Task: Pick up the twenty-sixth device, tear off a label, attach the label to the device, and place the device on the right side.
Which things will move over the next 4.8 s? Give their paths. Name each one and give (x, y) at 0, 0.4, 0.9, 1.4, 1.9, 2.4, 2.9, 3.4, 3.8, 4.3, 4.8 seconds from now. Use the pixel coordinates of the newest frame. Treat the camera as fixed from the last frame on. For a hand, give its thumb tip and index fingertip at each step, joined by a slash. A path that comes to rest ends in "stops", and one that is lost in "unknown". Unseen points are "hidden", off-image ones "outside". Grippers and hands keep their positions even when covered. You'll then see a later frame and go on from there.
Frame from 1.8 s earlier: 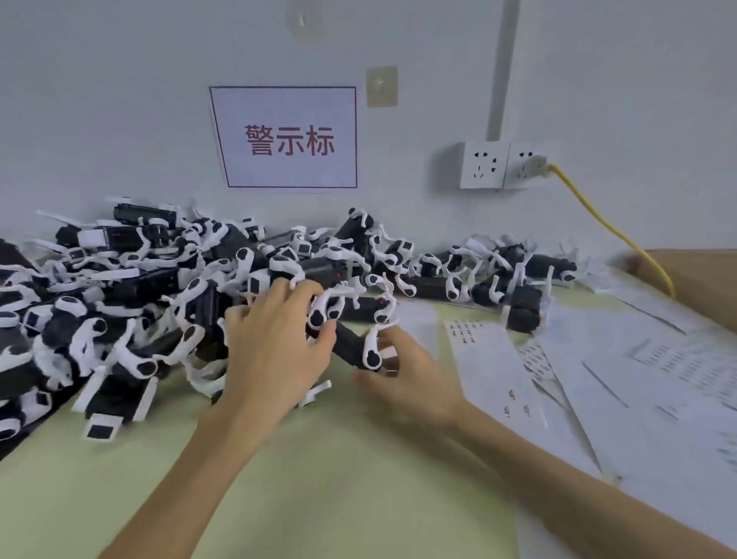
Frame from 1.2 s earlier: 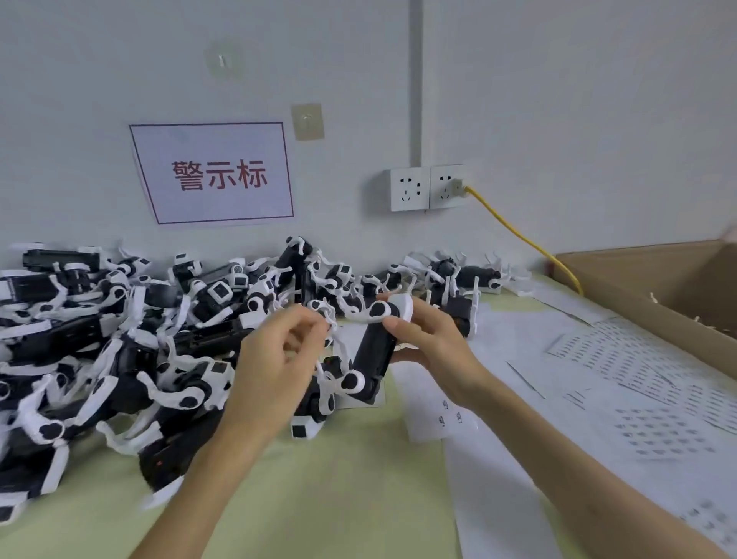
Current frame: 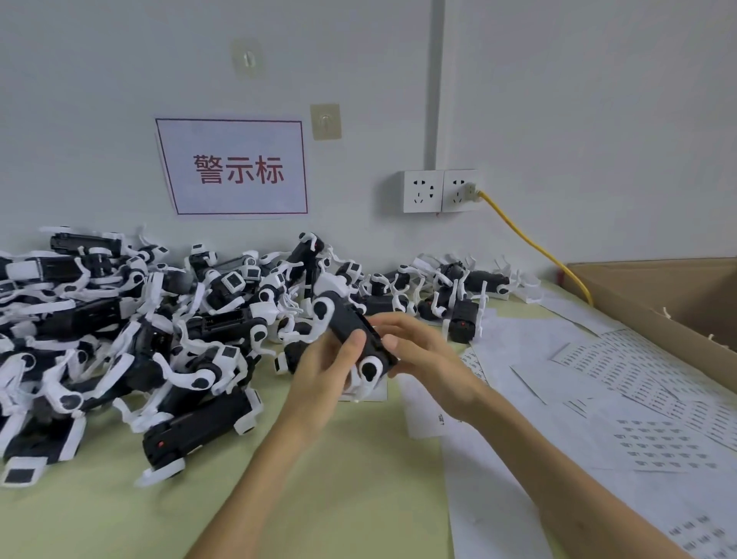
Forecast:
black and white robot dog toy: (352, 330) (379, 351) (350, 350) (342, 358) (353, 358) (347, 352) (342, 353) (342, 353) (342, 352) (354, 359) (347, 356)
white label sheet: (428, 403) (428, 403) (428, 403) (409, 386) (406, 325) (365, 345) (365, 345) (379, 342) (380, 339) (379, 353) (373, 353)
left hand: (366, 327)/(377, 337) (400, 366)/(387, 383) (361, 331)/(370, 358) (366, 345)/(385, 355) (380, 354)/(400, 341) (389, 354)/(391, 342) (378, 352)/(378, 339) (378, 353)/(386, 342) (373, 354)/(385, 343) (389, 364)/(395, 345) (378, 360)/(387, 343)
right hand: (381, 336)/(366, 324) (382, 334)/(393, 352) (418, 330)/(416, 335) (431, 345)/(426, 336) (450, 312)/(452, 307) (391, 338)/(395, 332) (392, 345)/(385, 338) (386, 349)/(386, 343) (381, 350)/(389, 343) (398, 345)/(394, 353) (391, 347)/(394, 352)

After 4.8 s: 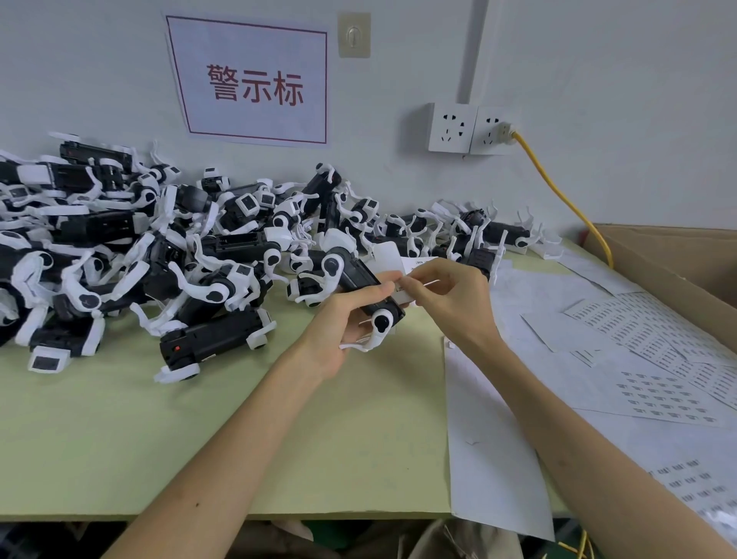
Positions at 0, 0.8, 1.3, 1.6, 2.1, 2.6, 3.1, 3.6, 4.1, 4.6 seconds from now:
black and white robot dog toy: (362, 284) (352, 280) (327, 262) (368, 283) (361, 280) (354, 276) (359, 278) (354, 277) (359, 280) (342, 269)
left hand: (393, 288)/(402, 276) (391, 282)/(390, 276) (356, 262)/(362, 253) (397, 297)/(405, 289) (394, 287)/(398, 281) (384, 281)/(389, 274) (388, 284)/(394, 279) (387, 284)/(388, 276) (394, 289)/(394, 283) (356, 248)/(378, 264)
right hand: (406, 281)/(408, 286) (431, 273)/(424, 268) (436, 267)/(422, 251) (437, 259)/(416, 254) (416, 282)/(409, 259) (423, 278)/(415, 256) (420, 276)/(410, 268) (409, 276)/(406, 283) (413, 284)/(414, 287) (385, 289)/(391, 254)

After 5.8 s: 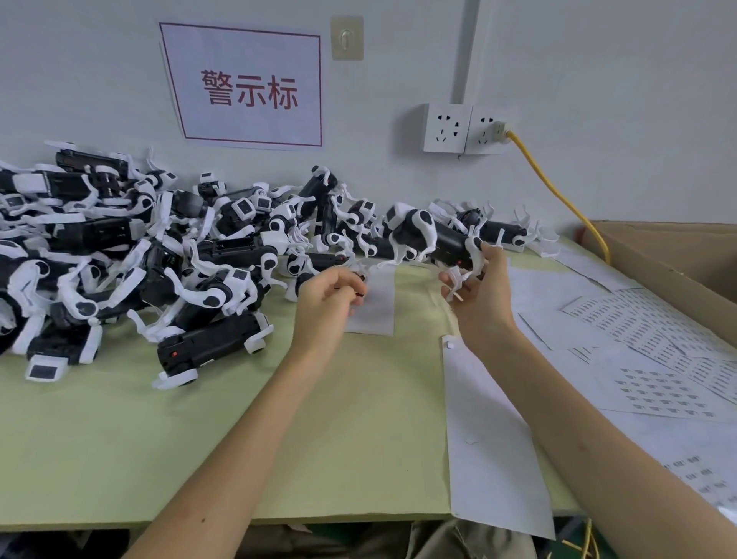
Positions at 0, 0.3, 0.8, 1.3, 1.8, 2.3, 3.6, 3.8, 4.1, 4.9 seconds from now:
black and white robot dog toy: (435, 240) (393, 265) (375, 289) (377, 287) (379, 287) (381, 288) (380, 290) (381, 290) (377, 286) (357, 293)
left hand: (348, 297)/(364, 293) (355, 262)/(396, 282) (373, 271)/(394, 288) (374, 278)/(388, 272) (384, 284)/(387, 274) (387, 286)/(388, 273) (386, 287)/(385, 275) (386, 288)/(388, 274) (374, 277)/(395, 275) (356, 264)/(375, 280)
right hand: (473, 249)/(464, 256) (438, 251)/(423, 261) (444, 248)/(438, 249) (408, 274)/(406, 279) (400, 273)/(402, 283) (400, 272)/(403, 282) (400, 277)/(406, 287) (399, 276)/(407, 288) (398, 271)/(407, 290) (367, 309)/(373, 302)

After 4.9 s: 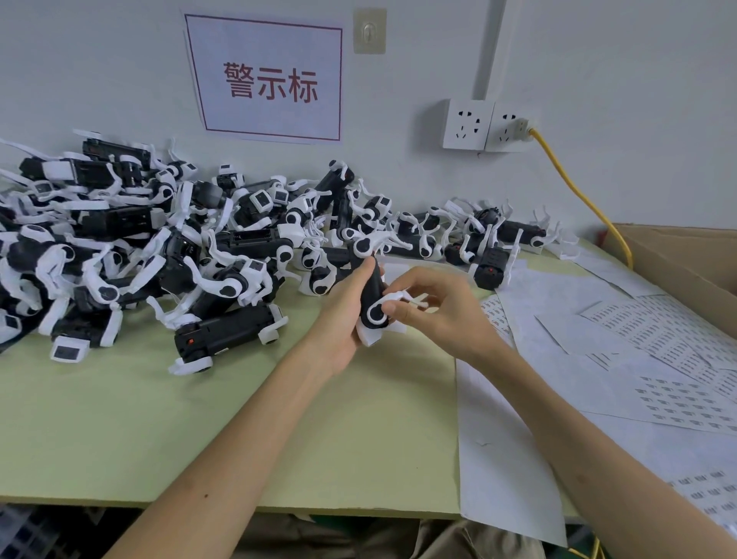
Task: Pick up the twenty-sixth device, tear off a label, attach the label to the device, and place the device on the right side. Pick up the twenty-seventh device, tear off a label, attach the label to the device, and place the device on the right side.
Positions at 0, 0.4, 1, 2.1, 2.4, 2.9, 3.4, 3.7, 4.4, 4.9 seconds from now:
black and white robot dog toy: (372, 288) (368, 290) (371, 288) (384, 264) (379, 267) (407, 252) (409, 271) (691, 214) hidden hidden
left hand: (372, 259)/(390, 276) (367, 268)/(384, 282) (367, 255)/(385, 276) (371, 264)/(387, 271) (384, 266)/(388, 272) (357, 259)/(366, 257) (343, 264)/(340, 257) (342, 264)/(343, 264) (269, 241)/(318, 259) (226, 248)/(271, 251)
right hand: (381, 304)/(387, 298) (378, 309)/(384, 302) (380, 304)/(383, 296) (433, 258)/(418, 269) (414, 273)/(421, 239) (414, 271)/(417, 248) (451, 256)/(427, 276) (673, 232)/(603, 223) (543, 246)/(519, 244) (540, 247)/(518, 247)

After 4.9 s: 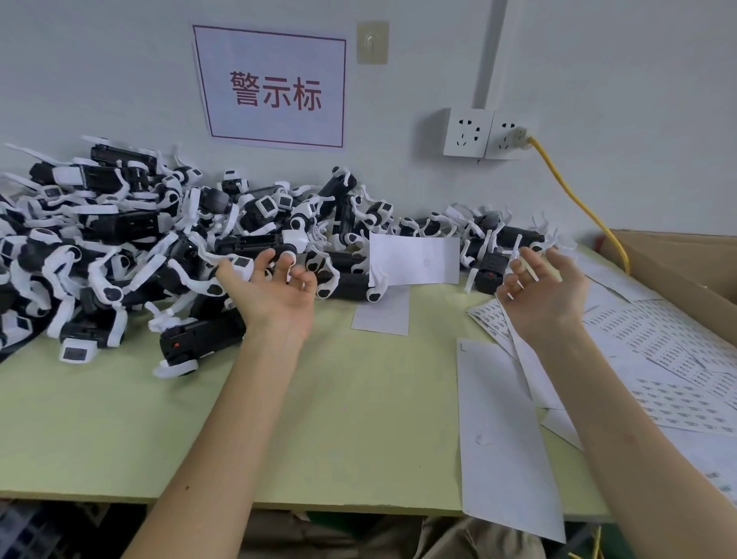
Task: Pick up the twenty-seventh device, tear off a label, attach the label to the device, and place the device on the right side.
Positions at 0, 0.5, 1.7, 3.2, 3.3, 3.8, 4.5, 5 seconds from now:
black and white robot dog toy: hidden (271, 273) (326, 275) (342, 313) (352, 303) (382, 248) (380, 262) (410, 292)
left hand: (233, 253)/(277, 255) (326, 258)/(348, 287) (381, 265)/(418, 289) (358, 292)/(343, 308) (373, 268)/(357, 290) (346, 235)/(352, 240) (363, 243)/(385, 252) (404, 279)/(410, 286)
right hand: (538, 253)/(517, 253) (532, 253)/(513, 253) (451, 269)/(432, 261) (414, 286)/(397, 299) (413, 283)/(397, 294) (400, 283)/(399, 265) (387, 303)/(397, 249) (413, 278)/(417, 278)

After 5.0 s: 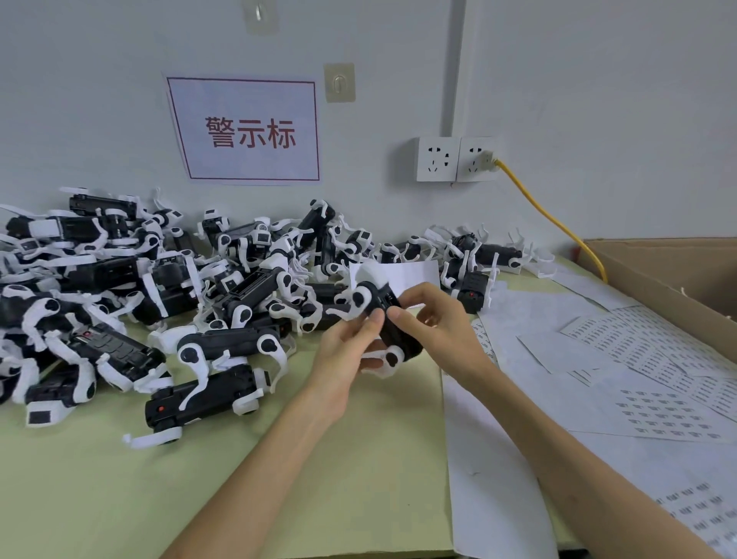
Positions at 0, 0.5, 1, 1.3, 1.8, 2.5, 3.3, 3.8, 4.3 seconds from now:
white label sheet: (395, 278) (395, 278) (395, 278) (395, 278) (395, 278) (444, 291) (444, 292) (428, 302) (419, 325)
black and white robot dog toy: (389, 322) (401, 320) (343, 302) (351, 303) (380, 275) (343, 298) (361, 306) (316, 297) (367, 313)
left hand: (381, 310)/(390, 315) (398, 311)/(409, 307) (338, 289)/(359, 292) (362, 306)/(355, 295) (391, 258)/(388, 270) (333, 287)/(355, 282) (349, 285)/(380, 300) (316, 272)/(346, 301) (384, 304)/(402, 301)
right hand: (390, 308)/(395, 307) (406, 294)/(399, 300) (403, 311)/(387, 305) (421, 311)/(405, 309) (426, 307)/(414, 306) (447, 291)/(446, 282) (443, 286)/(454, 275) (431, 282)/(437, 266) (413, 292)/(445, 255)

